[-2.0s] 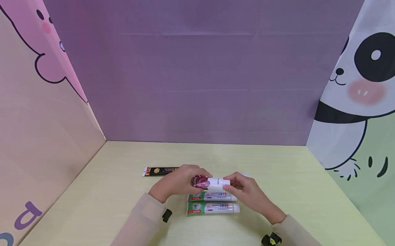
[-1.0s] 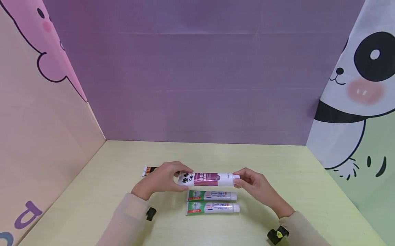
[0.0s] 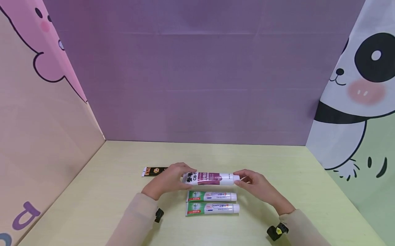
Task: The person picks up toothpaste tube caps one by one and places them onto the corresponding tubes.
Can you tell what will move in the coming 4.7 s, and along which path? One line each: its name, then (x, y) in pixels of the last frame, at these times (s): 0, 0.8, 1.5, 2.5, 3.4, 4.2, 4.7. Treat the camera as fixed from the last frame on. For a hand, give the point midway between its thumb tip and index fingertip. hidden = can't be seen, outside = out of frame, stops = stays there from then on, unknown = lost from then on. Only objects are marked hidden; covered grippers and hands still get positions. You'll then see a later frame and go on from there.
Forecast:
black toothpaste tube: (157, 171) (157, 171) (157, 171) (157, 171) (167, 171) (167, 170) (169, 169)
left hand: (189, 178) (190, 182) (190, 181) (183, 173) (167, 171) (167, 169) (170, 168)
right hand: (228, 177) (227, 183) (226, 184) (232, 181) (237, 178) (237, 176) (236, 175)

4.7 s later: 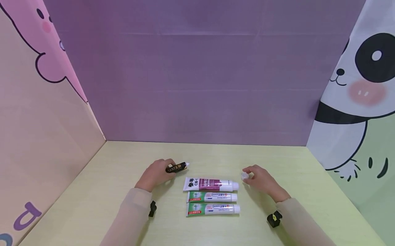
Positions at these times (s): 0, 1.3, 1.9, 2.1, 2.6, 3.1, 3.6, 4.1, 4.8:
black toothpaste tube: (170, 169) (180, 171) (188, 177) (190, 179) (197, 183) (200, 185) stops
small white toothpaste cap: (244, 176) (248, 178) (245, 180) (243, 181) (238, 185) (233, 186) (228, 187) stops
left hand: (171, 168) (181, 171) (189, 177) (191, 179) (196, 183) (200, 185) (202, 188) stops
right hand: (237, 175) (240, 178) (237, 180) (236, 181) (230, 184) (225, 186) (221, 187) stops

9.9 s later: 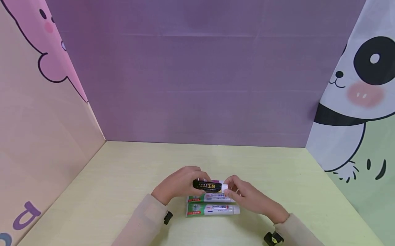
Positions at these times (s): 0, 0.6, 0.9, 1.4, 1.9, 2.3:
black toothpaste tube: (202, 185) (203, 183) (205, 181) (207, 177) (209, 171) (209, 170)
small white toothpaste cap: (225, 188) (227, 184) (229, 182) (233, 177) (233, 171) (233, 169)
left hand: (201, 186) (202, 184) (195, 181) (190, 178) (192, 171) (192, 169)
right hand: (218, 188) (218, 186) (221, 184) (224, 178) (224, 172) (224, 170)

